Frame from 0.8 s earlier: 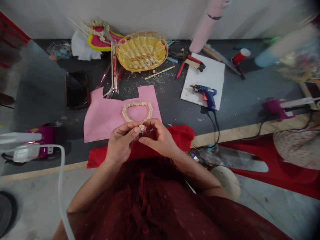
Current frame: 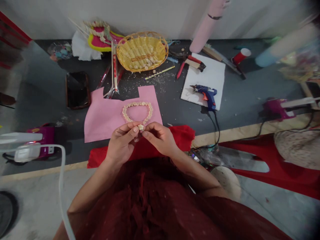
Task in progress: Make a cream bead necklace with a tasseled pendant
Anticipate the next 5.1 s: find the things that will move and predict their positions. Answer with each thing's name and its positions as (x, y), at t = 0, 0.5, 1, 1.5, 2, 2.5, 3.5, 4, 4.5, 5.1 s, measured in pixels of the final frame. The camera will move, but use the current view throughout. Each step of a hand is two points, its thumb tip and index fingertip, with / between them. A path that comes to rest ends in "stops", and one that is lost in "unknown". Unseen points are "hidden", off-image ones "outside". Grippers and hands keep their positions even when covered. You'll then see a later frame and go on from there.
cream bead pendant: (141, 127) (142, 128) (142, 128) (144, 130) (143, 130) (144, 131) (146, 133) (140, 129) (141, 130) (125, 122)
left hand: (140, 128)/(139, 124) (140, 129)/(140, 124) (141, 129)/(141, 125) (143, 131)/(142, 126) (143, 132)/(141, 127) (144, 134)/(143, 128) (147, 134)/(145, 130) (140, 130)/(138, 126) (141, 130)/(140, 128) (125, 123)/(124, 120)
right hand: (142, 133)/(144, 133) (141, 134)/(143, 135) (141, 132)/(142, 132) (149, 132)/(147, 128) (153, 130)/(150, 127) (149, 131)/(147, 130) (148, 132)/(147, 133) (159, 123)/(155, 127) (174, 92)/(172, 97) (157, 84)/(149, 82)

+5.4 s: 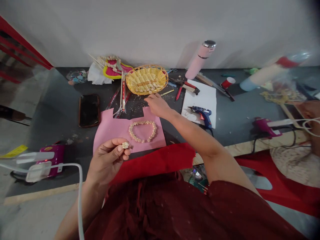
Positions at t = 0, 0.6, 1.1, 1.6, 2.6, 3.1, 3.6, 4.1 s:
cream bead pendant: (125, 145) (126, 146) (128, 149) (138, 153) (150, 152) stops
left hand: (127, 147)/(124, 142) (127, 148)/(125, 143) (128, 150)/(127, 145) (139, 155)/(138, 149) (151, 153)/(149, 149) stops
right hand: (151, 103)/(145, 102) (147, 101)/(142, 97) (150, 103)/(146, 104) (170, 117)/(166, 117) (159, 149)/(156, 151) (157, 148)/(155, 148) (155, 150)/(154, 150) (156, 150)/(155, 151)

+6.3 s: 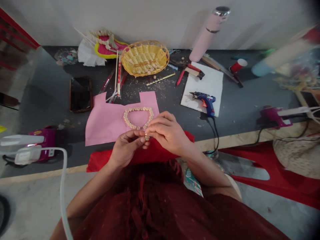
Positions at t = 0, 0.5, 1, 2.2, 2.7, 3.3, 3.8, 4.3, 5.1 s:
cream bead pendant: (147, 137) (145, 137) (143, 136) (143, 135) (141, 133) (141, 133) (141, 135) (145, 137) (155, 141)
left hand: (147, 139)/(146, 135) (145, 138)/(140, 126) (143, 136)/(139, 127) (143, 136)/(139, 129) (140, 134)/(138, 131) (140, 135)/(139, 131) (141, 137)/(139, 132) (143, 138)/(139, 130) (155, 156)/(155, 146)
right hand: (147, 132)/(145, 134) (148, 133)/(147, 135) (153, 139)/(152, 141) (143, 147)/(145, 125) (141, 141)/(143, 130) (140, 138)/(142, 129) (143, 138)/(142, 131) (147, 142)/(143, 136) (157, 142)/(154, 139)

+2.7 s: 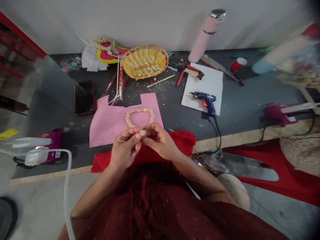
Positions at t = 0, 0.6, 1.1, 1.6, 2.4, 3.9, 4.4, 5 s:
cream bead pendant: (142, 133) (142, 133) (142, 135) (146, 137) (156, 140) (146, 139) stops
left hand: (142, 134)/(140, 131) (142, 135)/(141, 131) (142, 137)/(140, 132) (145, 138)/(141, 130) (157, 155)/(157, 146) (145, 140)/(140, 132) (145, 140)/(144, 132) (145, 139)/(143, 134)
right hand: (143, 141)/(145, 131) (142, 138)/(144, 130) (145, 138)/(143, 131) (148, 141)/(145, 135) (158, 142)/(155, 139) (155, 138)/(144, 134) (154, 138)/(145, 133) (153, 141)/(146, 135)

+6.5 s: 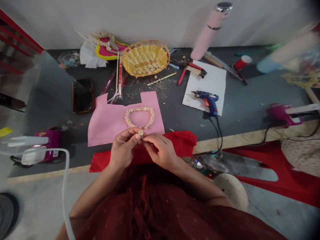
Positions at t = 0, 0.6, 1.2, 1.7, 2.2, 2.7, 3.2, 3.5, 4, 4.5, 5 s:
right hand: (146, 144)/(142, 141) (147, 144)/(140, 136) (146, 145)/(137, 138) (152, 144)/(146, 134) (152, 145)/(145, 133) (146, 145)/(147, 130) (144, 142)/(142, 142) (143, 142)/(142, 143) (143, 141)/(143, 142) (143, 140)/(145, 142) (143, 141)/(144, 144)

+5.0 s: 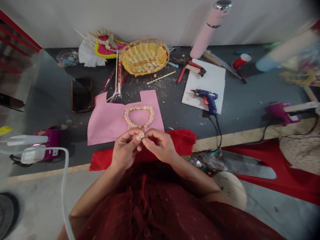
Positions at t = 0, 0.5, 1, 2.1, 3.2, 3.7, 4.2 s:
cream bead pendant: (142, 135) (141, 135) (144, 136) (140, 134) (145, 139) (145, 141) (146, 141)
left hand: (142, 137)/(141, 133) (141, 136)/(140, 133) (143, 139)/(142, 134) (141, 135)/(140, 132) (146, 140)/(145, 136) (145, 142)/(139, 132) (145, 143)/(144, 139)
right hand: (142, 139)/(143, 143) (142, 140)/(142, 138) (144, 140)/(144, 132) (149, 140)/(144, 130) (157, 139)/(145, 134) (158, 133)/(147, 133) (151, 138)/(148, 138)

